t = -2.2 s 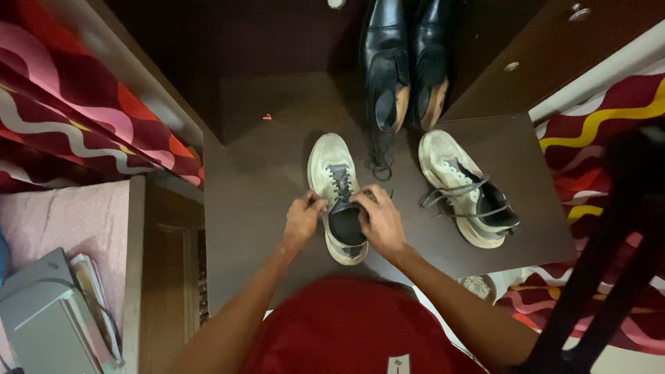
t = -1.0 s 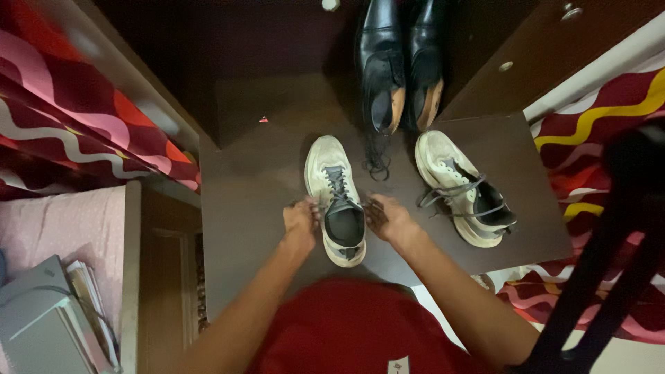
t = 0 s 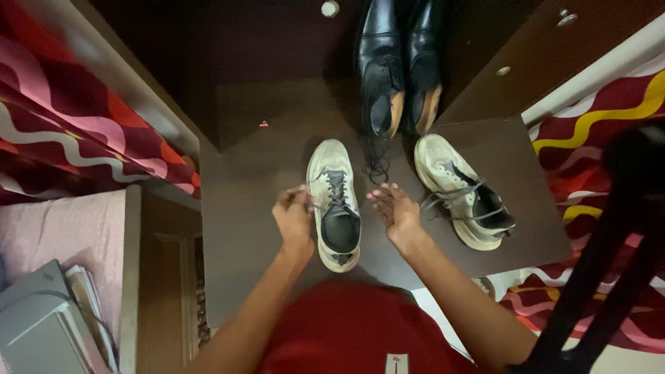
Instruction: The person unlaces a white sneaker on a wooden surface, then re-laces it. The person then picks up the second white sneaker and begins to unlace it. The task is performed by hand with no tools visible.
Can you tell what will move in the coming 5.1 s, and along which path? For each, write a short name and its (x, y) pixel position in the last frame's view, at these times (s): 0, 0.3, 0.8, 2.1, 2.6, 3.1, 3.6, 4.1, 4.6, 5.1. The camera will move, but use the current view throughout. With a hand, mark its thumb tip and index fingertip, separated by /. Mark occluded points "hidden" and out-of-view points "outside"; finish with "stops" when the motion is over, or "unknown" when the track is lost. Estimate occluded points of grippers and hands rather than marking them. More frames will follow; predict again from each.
left hand: (305, 188)/(306, 188) (288, 192)/(288, 193) (296, 193)/(297, 193) (332, 211)/(309, 204) (325, 216)/(324, 210) (329, 218)/(330, 203) (329, 207)/(325, 217) (332, 212)/(324, 212) (332, 216)/(326, 213) (322, 229)/(336, 221)
right hand: (395, 186)/(384, 188) (403, 187)/(392, 191) (395, 190)/(389, 185) (357, 212)/(366, 190) (344, 214)/(349, 206) (340, 217)/(343, 209) (334, 220)/(342, 211) (337, 219)/(343, 214) (337, 221)/(342, 216) (338, 221)/(344, 209)

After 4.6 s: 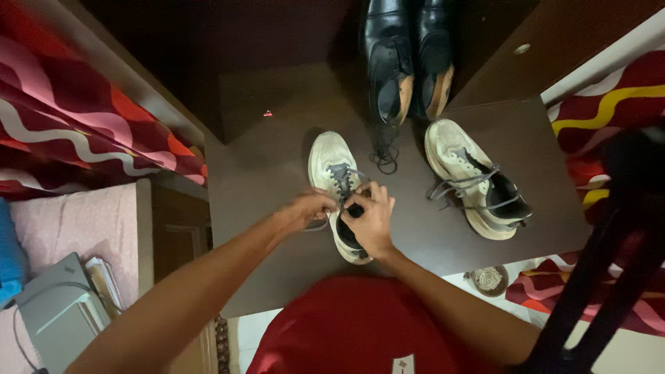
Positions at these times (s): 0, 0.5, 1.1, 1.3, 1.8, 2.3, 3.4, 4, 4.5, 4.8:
left hand: (337, 208)/(331, 205) (327, 221)/(341, 213) (337, 209)/(335, 207) (339, 206)/(335, 206) (339, 216)/(325, 194) (318, 211)/(306, 202) (337, 164)/(337, 162) (339, 163)/(342, 164) (347, 193)/(347, 194) (347, 189)/(341, 189)
right hand: (341, 213)/(347, 208) (342, 213)/(348, 201) (342, 212)/(348, 206) (346, 213)/(349, 204) (367, 209)/(372, 197) (396, 190)/(396, 204) (366, 172)/(359, 164) (344, 173)/(339, 178) (362, 154)/(354, 162) (360, 155)/(350, 164)

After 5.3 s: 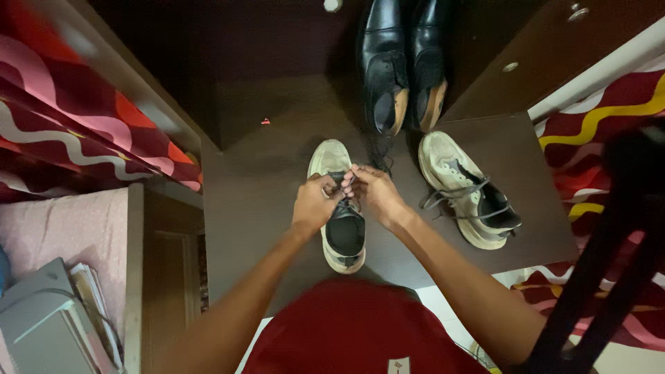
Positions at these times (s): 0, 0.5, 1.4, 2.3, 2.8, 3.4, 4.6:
left hand: (343, 194)/(335, 189) (340, 184)/(336, 188) (313, 202)/(304, 199) (316, 214)/(318, 199) (325, 211)/(323, 210) (319, 210)/(317, 210) (335, 201)/(339, 194)
right hand: (355, 167)/(348, 176) (360, 173)/(350, 182) (382, 197)/(375, 199) (383, 212)/(381, 202) (370, 219)/(373, 217) (380, 217)/(383, 225) (359, 194)/(355, 185)

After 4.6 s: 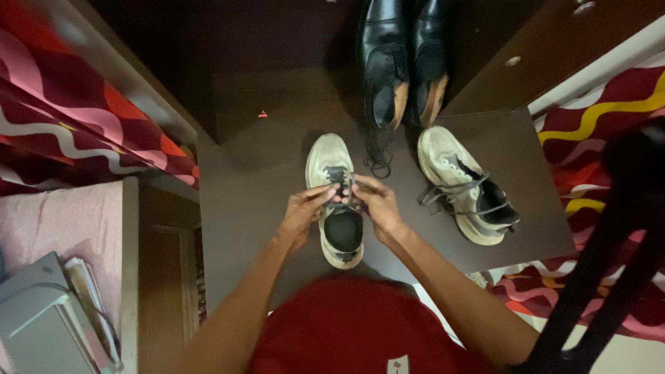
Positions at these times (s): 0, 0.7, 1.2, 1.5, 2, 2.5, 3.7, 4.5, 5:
left hand: (331, 197)/(335, 190) (331, 196)/(340, 184) (335, 196)/(337, 192) (337, 197)/(338, 190) (336, 196)/(334, 183) (338, 193)/(339, 192) (343, 199)/(337, 194) (337, 188)/(337, 190) (322, 191)/(318, 191)
right hand: (356, 190)/(352, 180) (354, 189)/(351, 179) (349, 191)/(344, 189) (345, 192)/(342, 188) (340, 190)/(338, 193) (348, 192)/(343, 190) (347, 199)/(348, 192) (346, 201)/(347, 195) (359, 212)/(359, 209)

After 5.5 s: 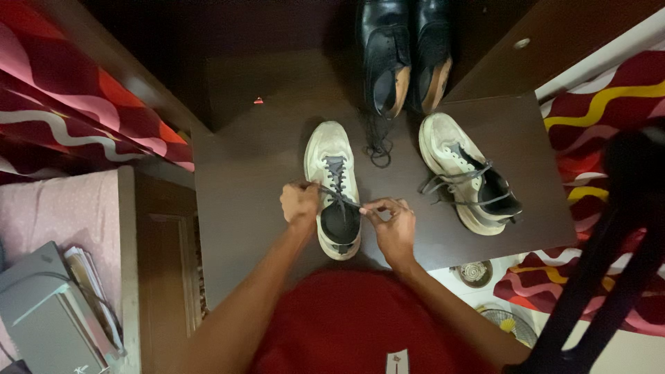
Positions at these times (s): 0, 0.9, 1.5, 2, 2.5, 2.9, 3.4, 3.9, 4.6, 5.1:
white sneaker with grey laces: (334, 188) (332, 187) (335, 189) (335, 188) (335, 191) (326, 182) (257, 56) (255, 30) (265, 30) (265, 30)
left hand: (318, 183)/(313, 186) (316, 182)/(307, 186) (326, 205)/(315, 183) (318, 208)/(311, 188) (320, 215)/(307, 220) (314, 210)/(306, 209) (265, 124)/(256, 110) (258, 95)/(242, 71) (272, 118)/(246, 117) (294, 206)/(298, 205)
right hand: (362, 211)/(364, 209) (355, 222)/(361, 197) (353, 204)/(359, 184) (358, 207)/(363, 190) (345, 218)/(356, 215) (341, 208)/(349, 210) (297, 117)/(307, 107) (291, 94)/(292, 86) (311, 107)/(307, 106) (471, 174)/(486, 180)

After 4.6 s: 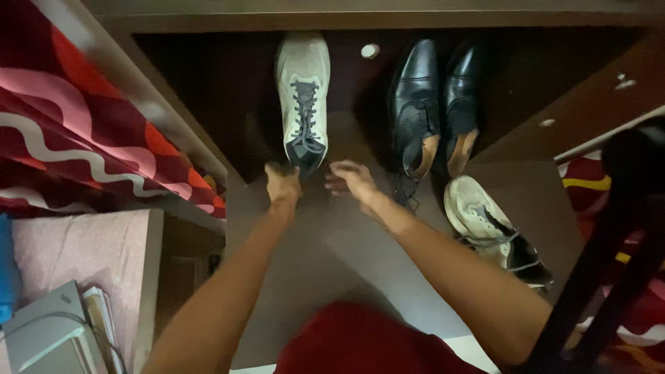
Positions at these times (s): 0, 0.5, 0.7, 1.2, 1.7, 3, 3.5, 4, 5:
white sneaker with loose lace: (490, 226) (490, 226) (478, 230) (476, 231) (407, 250) (351, 248) stops
left hand: (296, 173)/(271, 169) (311, 260)/(315, 258) (318, 262)/(322, 260) (334, 258)/(337, 259) (399, 279)/(394, 238) (311, 239)/(313, 242) (270, 227)/(259, 231) (311, 235)/(297, 218) (329, 246)/(325, 236)
right hand: (336, 168)/(331, 166) (489, 245)/(503, 251) (480, 259)/(509, 263) (489, 250)/(500, 247) (419, 271)/(430, 265) (383, 288)/(368, 270) (424, 227)/(425, 218) (417, 232)/(418, 220) (399, 218)/(396, 208)

